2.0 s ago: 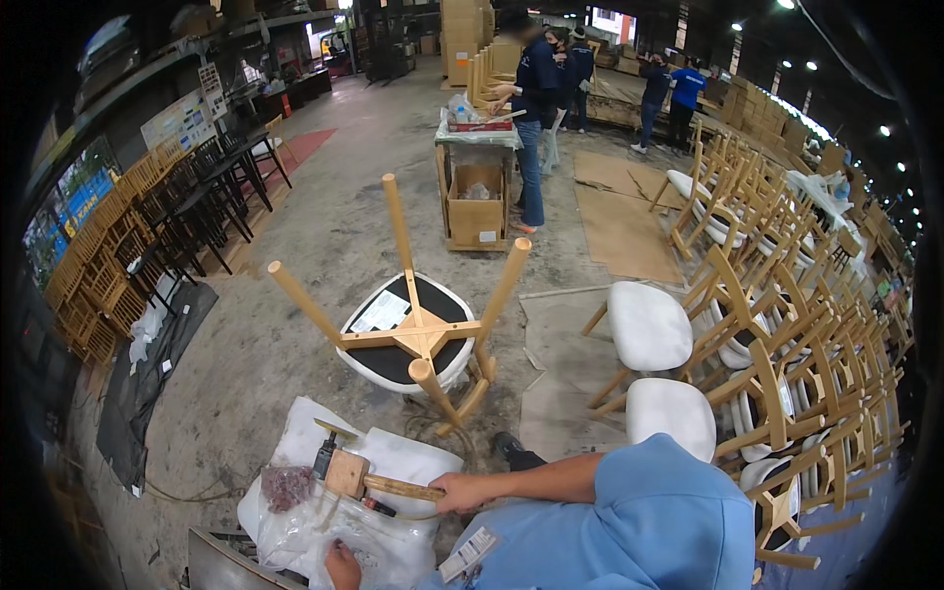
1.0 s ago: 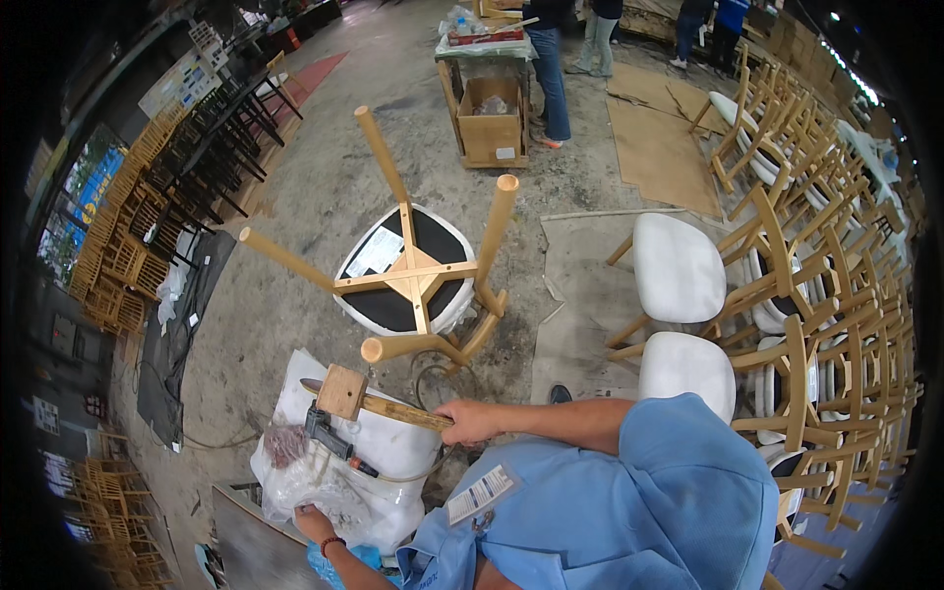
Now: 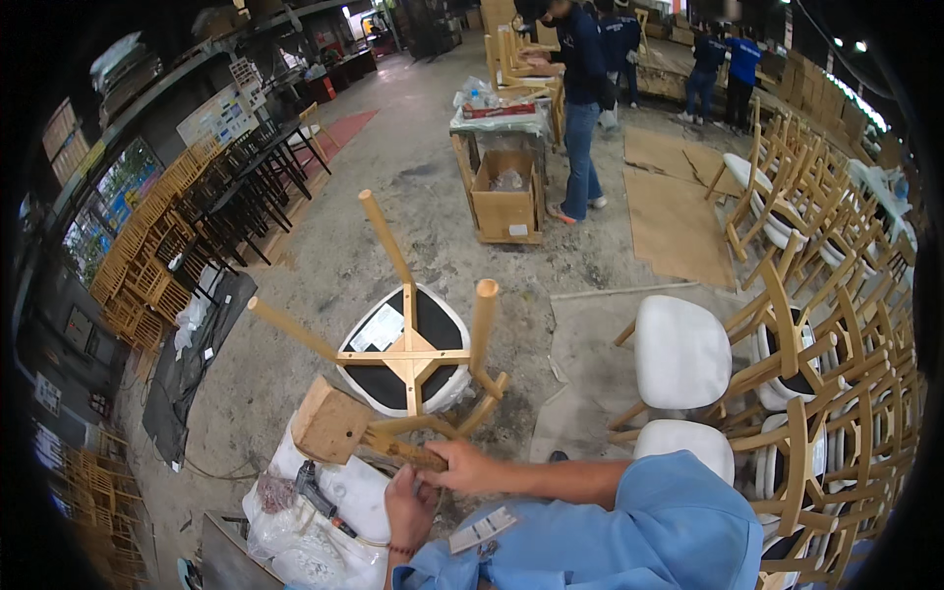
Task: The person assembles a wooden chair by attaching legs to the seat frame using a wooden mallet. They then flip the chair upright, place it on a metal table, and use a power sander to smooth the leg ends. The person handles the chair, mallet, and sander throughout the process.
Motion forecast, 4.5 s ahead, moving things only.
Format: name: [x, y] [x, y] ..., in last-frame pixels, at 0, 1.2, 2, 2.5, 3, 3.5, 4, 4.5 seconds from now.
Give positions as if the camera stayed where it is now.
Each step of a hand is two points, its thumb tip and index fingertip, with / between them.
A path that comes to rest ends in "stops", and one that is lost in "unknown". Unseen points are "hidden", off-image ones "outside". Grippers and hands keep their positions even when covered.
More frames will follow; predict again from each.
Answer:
wooden mallet: [358, 434] [560, 284] [560, 313] [542, 279] [560, 263] [537, 275] [529, 279] [606, 170]
small white foot glide: hidden [545, 356] [488, 282] stops
left hand: [423, 487]/[421, 470] [545, 368]/[540, 360] [487, 291]/[488, 285] [490, 289]/[488, 284] [493, 289]/[492, 283] [495, 291]/[494, 284] [495, 292]/[495, 286] [510, 307]/[492, 300]
right hand: [421, 475]/[422, 462] [551, 359]/[558, 360] [585, 376]/[581, 365] [588, 336]/[583, 308] [593, 324]/[591, 307] [588, 331]/[580, 297] [586, 319]/[570, 286] [614, 268]/[594, 236]

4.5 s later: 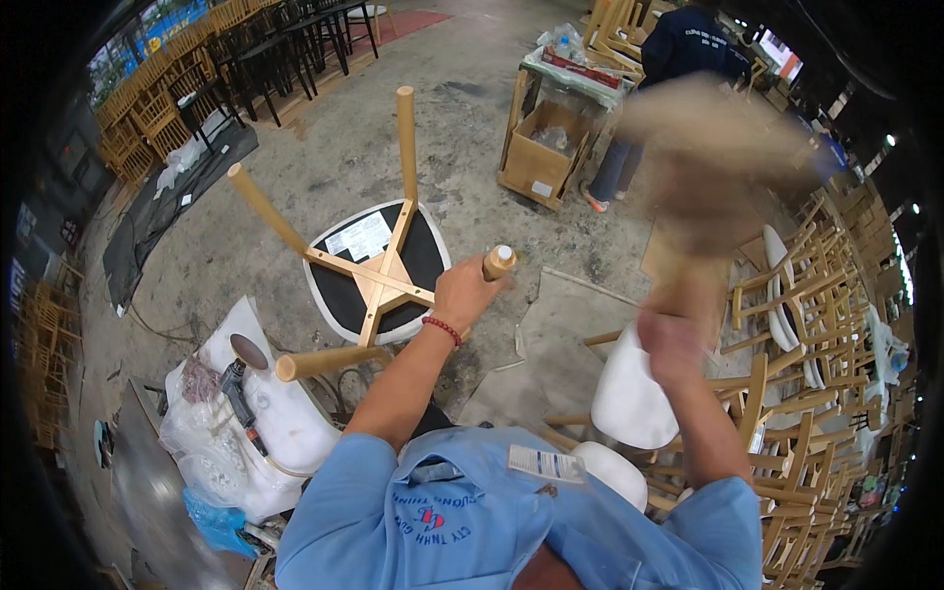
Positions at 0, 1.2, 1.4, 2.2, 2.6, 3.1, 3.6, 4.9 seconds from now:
wooden mallet: [701, 206] [518, 159] [518, 151] [515, 81] [496, 77] [452, 94] [420, 77] [511, 120]
left hand: [506, 282]/[489, 265] [505, 205]/[515, 205] [506, 198]/[518, 203] [398, 104]/[395, 100] [404, 95]/[410, 99] [408, 94]/[413, 97] [407, 98]/[412, 98] [428, 192]/[433, 188]
right hand: [653, 316]/[649, 269] [503, 218]/[511, 214] [501, 206]/[508, 206] [510, 134]/[508, 136] [496, 137]/[501, 127] [469, 138]/[476, 125] [461, 104]/[461, 88] [505, 194]/[512, 198]

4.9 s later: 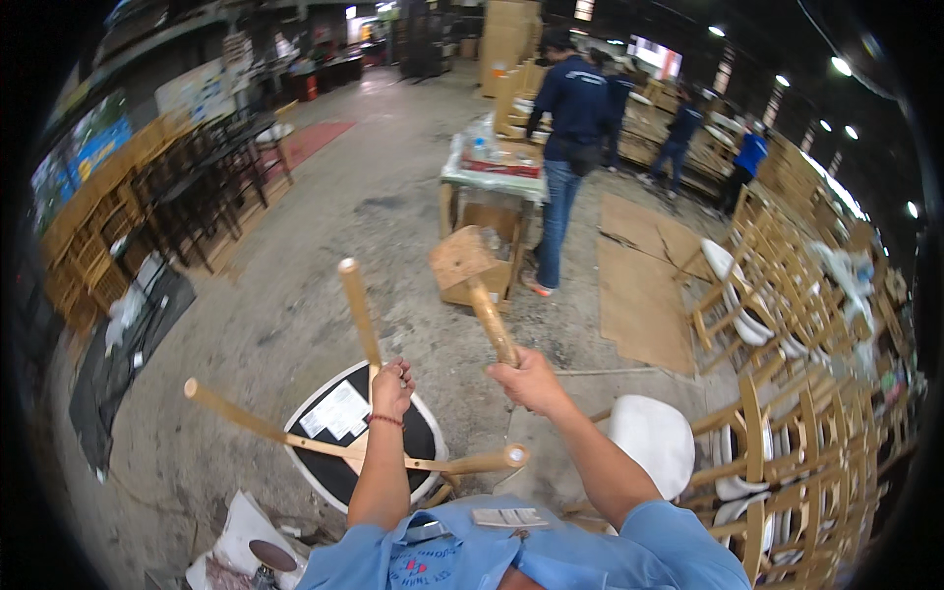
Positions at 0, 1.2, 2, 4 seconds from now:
wooden mallet: [475, 285] [268, 344] [294, 382] [164, 368]
small white foot glide: hidden [265, 439] [192, 371] [192, 382]
left hand: [399, 361]/[402, 354] [273, 437]/[274, 423] [200, 367]/[208, 358] [204, 375]/[210, 363]
right hand: [490, 369]/[497, 369] [278, 432]/[289, 433] [334, 455]/[334, 448] [205, 392]/[205, 360]

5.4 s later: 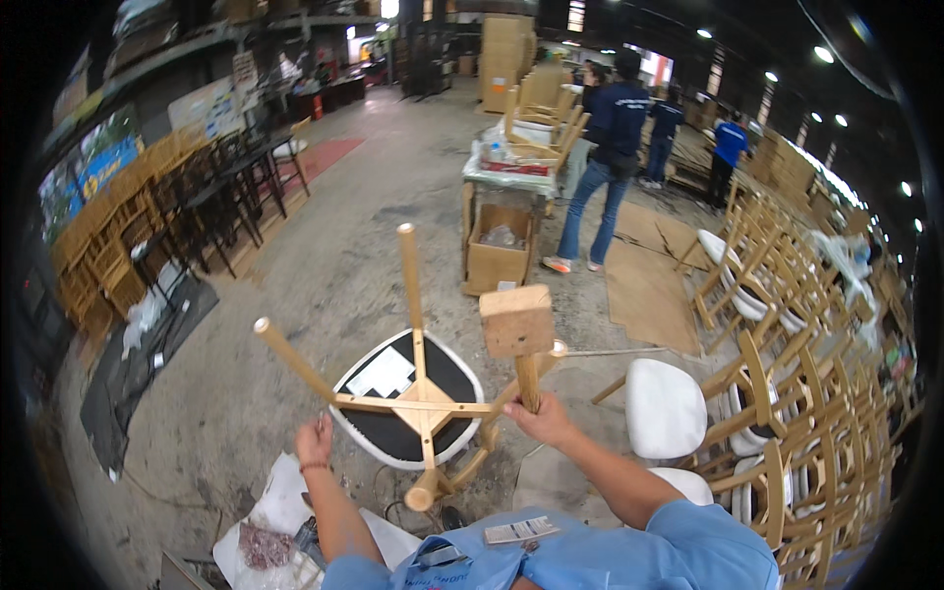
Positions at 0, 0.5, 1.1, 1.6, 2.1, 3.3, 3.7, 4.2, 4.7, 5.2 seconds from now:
wooden mallet: [521, 339] [589, 447] [579, 474] [516, 516] [492, 531] [465, 513] [454, 523] outside outside [324, 589]
small white foot glide: hidden hidden [550, 539] [402, 502] [406, 499] [410, 503] stops
left hand: [317, 414]/[318, 416] [512, 517]/[509, 512] [534, 539]/[528, 528] [392, 490]/[394, 473] [397, 486]/[400, 470] [435, 478]/[411, 468] [427, 481]/[402, 470] [492, 565]/[480, 556] outside/[291, 589] [431, 500]/[401, 490]
right hand: [498, 410]/[503, 404] [551, 507]/[551, 503] [541, 529]/[544, 526] [547, 529]/[537, 525] [539, 527]/[521, 503] [548, 479]/[526, 445] [562, 471]/[544, 436] [534, 552]/[514, 535] [569, 503]/[561, 499] [517, 389]/[520, 369]

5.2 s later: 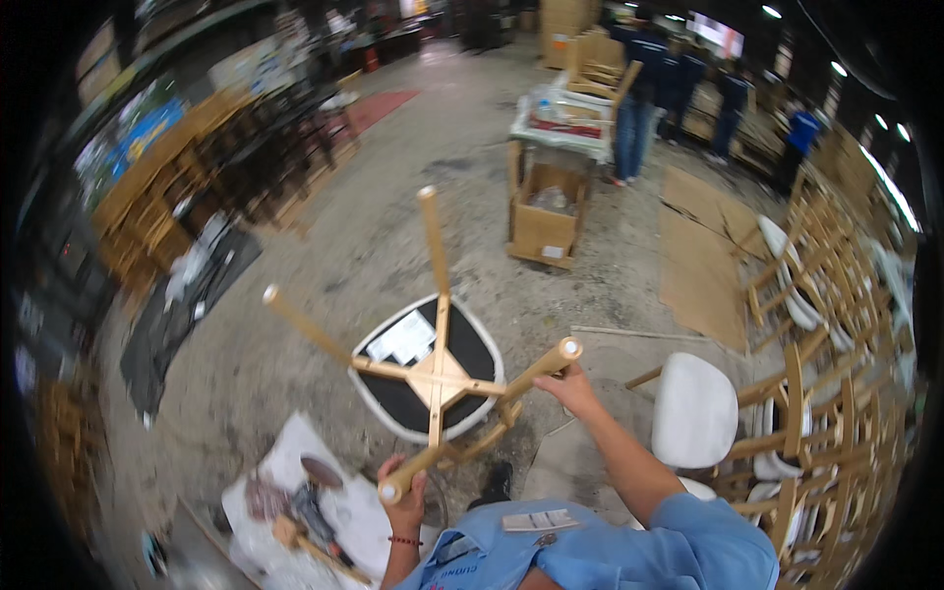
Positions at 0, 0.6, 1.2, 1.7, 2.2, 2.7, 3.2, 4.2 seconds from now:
wooden chair with white seat: [435, 378] [587, 370] [726, 394] [717, 409] [698, 401] stops
small white foot glide: [571, 348] [755, 324] [744, 412] [712, 422] [712, 414] [712, 414] [712, 414] hidden
small white foot glide: [426, 192] [715, 236] [825, 281] [822, 315] [810, 311] [810, 311] hidden hidden
small white foot glide: [271, 294] [654, 195] [850, 428] [820, 443] [803, 430] hidden hidden hidden
small white foot glide: [389, 491] [532, 234] [728, 248] [715, 281] [704, 272] [704, 272] [704, 272] hidden
left hand: [425, 480]/[399, 464] [500, 264]/[492, 252] [719, 257]/[713, 243] [558, 417]/[555, 405] [561, 435]/[559, 431] [499, 558]/[507, 555] outside unknown
right hand: [539, 379]/[549, 356] [686, 348]/[690, 337] [719, 401]/[726, 403] [660, 423]/[673, 412] [615, 565]/[609, 571] outside outside outside

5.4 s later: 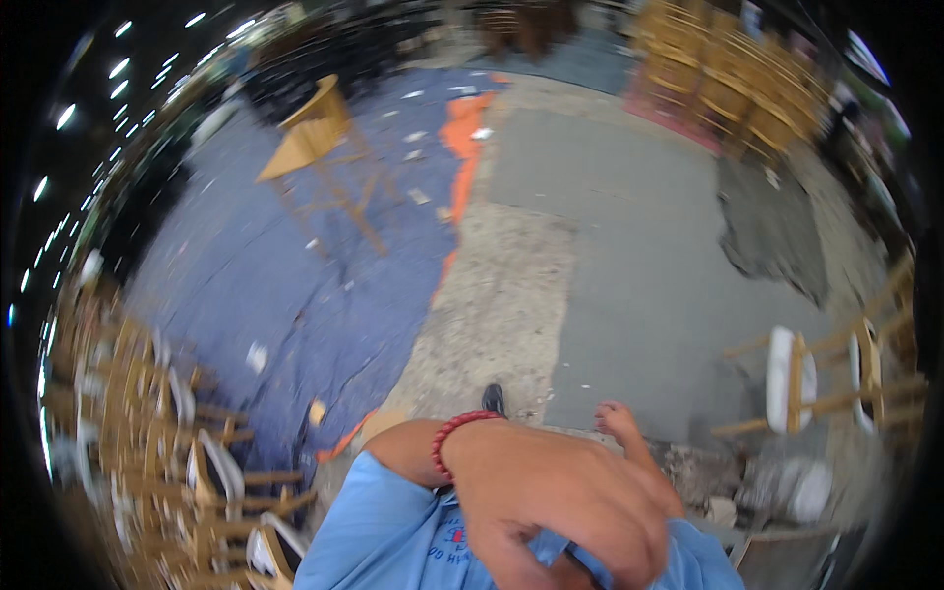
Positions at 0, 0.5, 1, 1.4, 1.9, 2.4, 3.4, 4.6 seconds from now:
wooden chair with white seat: [864, 372] [864, 372] [864, 372] [864, 372] [868, 374] [869, 387] [754, 575] hidden
left hand: outside [650, 157]/[663, 194] [798, 220]/[800, 251] [792, 343]/[789, 348] [872, 314]/[877, 303] [878, 354]/[885, 357] unknown
right hand: [599, 408]/[596, 405] [642, 388]/[637, 390] [620, 432]/[611, 436] [727, 441]/[723, 439] [683, 430]/[678, 428] [698, 398]/[694, 395] [579, 525]/outside unknown

